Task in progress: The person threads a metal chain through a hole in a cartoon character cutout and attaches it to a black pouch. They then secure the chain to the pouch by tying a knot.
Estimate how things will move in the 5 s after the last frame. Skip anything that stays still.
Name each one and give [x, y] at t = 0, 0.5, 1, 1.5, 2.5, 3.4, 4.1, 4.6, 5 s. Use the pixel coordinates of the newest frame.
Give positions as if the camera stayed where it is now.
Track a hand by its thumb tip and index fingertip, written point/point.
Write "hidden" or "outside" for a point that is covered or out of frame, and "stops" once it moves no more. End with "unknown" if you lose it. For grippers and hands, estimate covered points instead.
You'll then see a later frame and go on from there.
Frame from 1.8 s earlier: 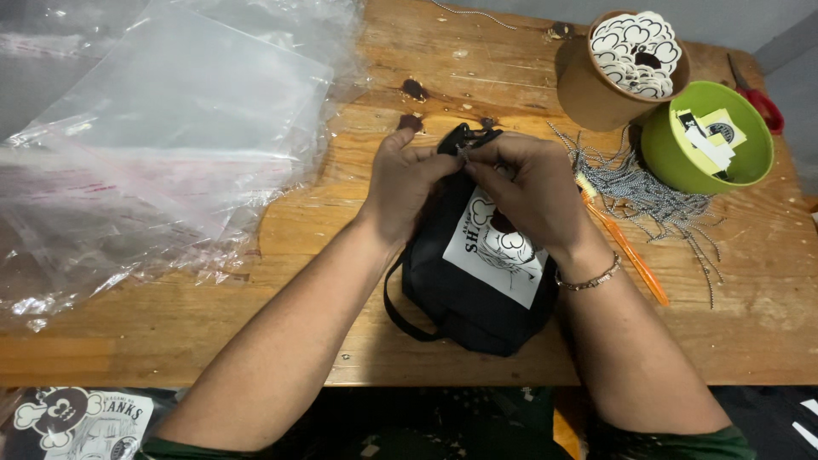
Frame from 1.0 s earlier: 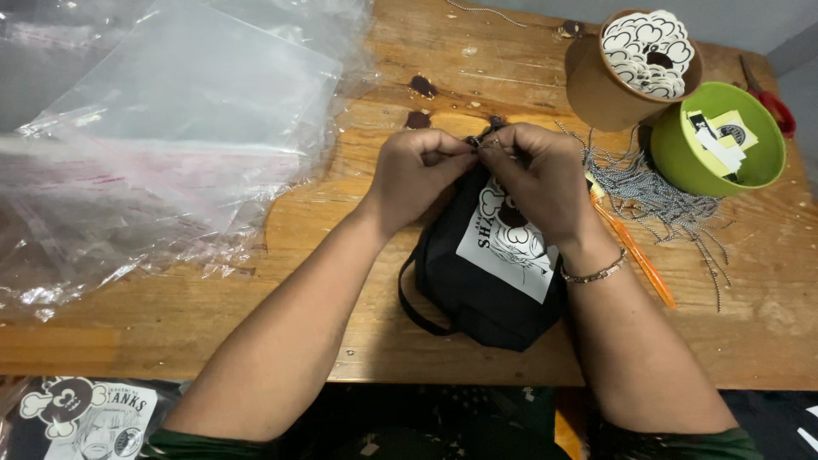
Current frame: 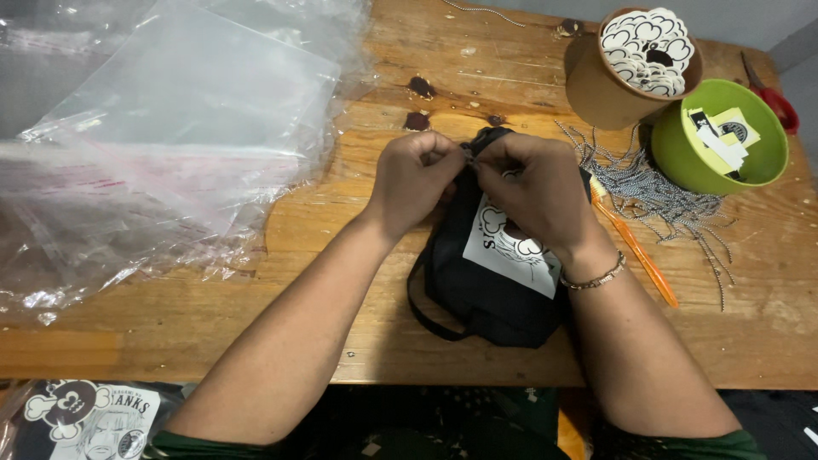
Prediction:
left hand: [461, 155]/[464, 159] [464, 158]/[468, 159] [469, 168]/[473, 165] [470, 168]/[474, 167] [469, 173]/[471, 165] [466, 174]/[471, 166] [464, 175]/[469, 165] [469, 169]/[470, 166] [463, 176]/[473, 166]

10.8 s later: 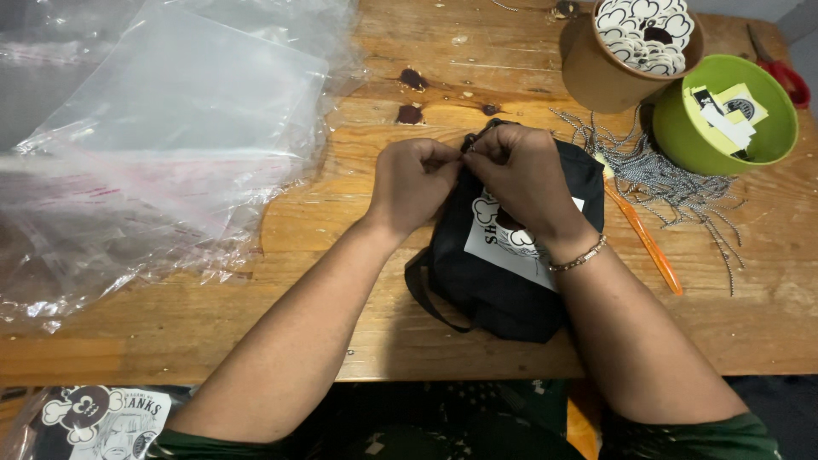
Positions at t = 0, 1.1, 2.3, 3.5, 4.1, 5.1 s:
cartoon skull and crossbones cutout: [510, 213] [509, 215] [509, 192] [501, 189] [500, 190] [488, 187]
metal ball chain: [463, 155] [456, 158] [465, 153] [468, 149] [467, 143] [452, 137]
left hand: [459, 164]/[462, 156] [449, 161]/[456, 163] [453, 135]/[456, 146] [469, 166]/[477, 142] [479, 172]/[482, 162] [466, 157]/[463, 157]
right hand: [470, 159]/[475, 156] [461, 169]/[464, 159] [475, 149]/[472, 160] [468, 159]/[474, 165] [475, 137]/[468, 127] [471, 187]/[465, 149]

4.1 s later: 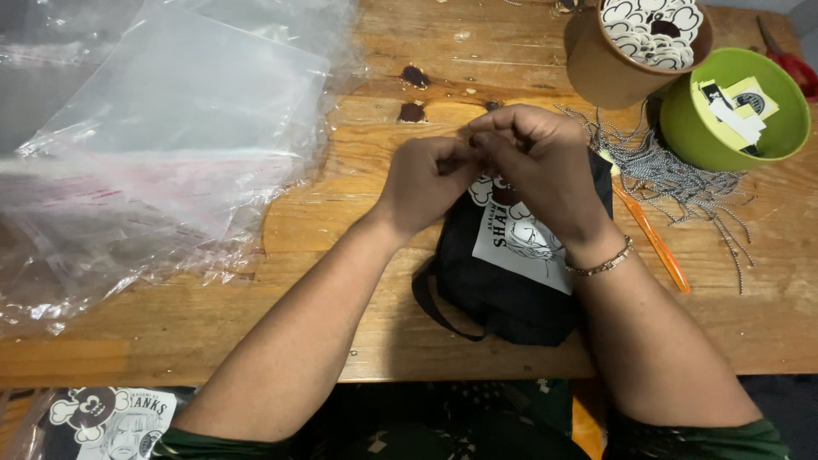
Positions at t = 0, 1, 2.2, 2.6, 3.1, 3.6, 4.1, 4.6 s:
metal ball chain: [470, 141] [455, 135] [464, 136] [469, 136] [477, 137] [471, 142] [468, 147] [472, 150]
left hand: [482, 170]/[485, 160] [469, 154]/[466, 154] [464, 147]/[460, 143] [464, 142]/[464, 142] [469, 153]/[470, 144] [475, 153]/[472, 147] [464, 156]/[470, 165] [471, 157]/[471, 157]
right hand: [478, 135]/[471, 125] [475, 185]/[468, 146] [474, 156]/[466, 154] [470, 161]/[468, 157] [475, 147]/[471, 165] [472, 150]/[477, 148] [473, 154]/[464, 144] [473, 153]/[469, 145]

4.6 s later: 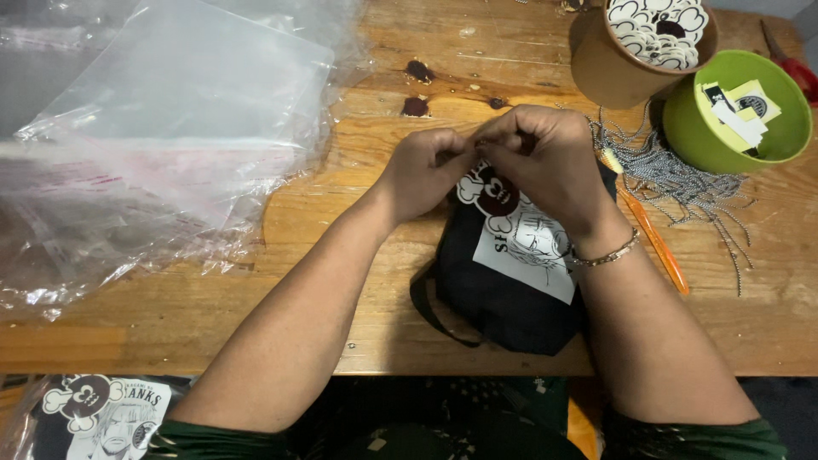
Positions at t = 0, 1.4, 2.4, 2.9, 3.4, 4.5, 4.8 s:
metal ball chain: [476, 146] [464, 141] [478, 129] [479, 137] [468, 137] [474, 148] [467, 151]
left hand: [473, 154]/[474, 154] [463, 132]/[465, 139] [459, 137]/[463, 118] [470, 147]/[479, 142] [464, 138]/[472, 129] [476, 171]/[475, 141] [462, 148]/[474, 141]
right hand: [476, 148]/[473, 140] [472, 142]/[466, 140] [478, 141]/[480, 123] [474, 162]/[470, 159] [473, 154]/[463, 148] [473, 158]/[477, 150] [477, 154]/[466, 154]

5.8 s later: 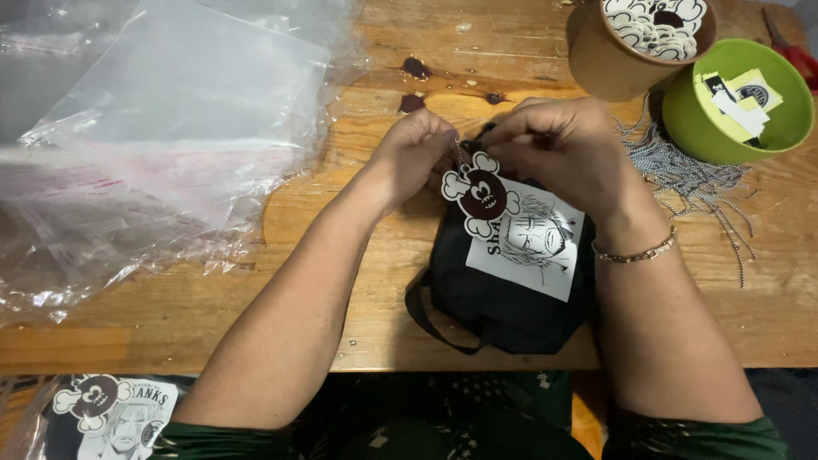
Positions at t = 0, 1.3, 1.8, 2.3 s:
cartoon skull and crossbones cutout: [482, 195] [491, 200] [506, 192] [508, 179]
metal ball chain: [459, 149] hidden [480, 156] [487, 149]
left hand: [453, 132]/[459, 140] [505, 256]/[470, 152] [498, 269]/[466, 165] [481, 205]/[452, 140]
right hand: [487, 157]/[484, 147] [523, 163]/[522, 156] [517, 195]/[516, 170] [551, 155]/[553, 116]

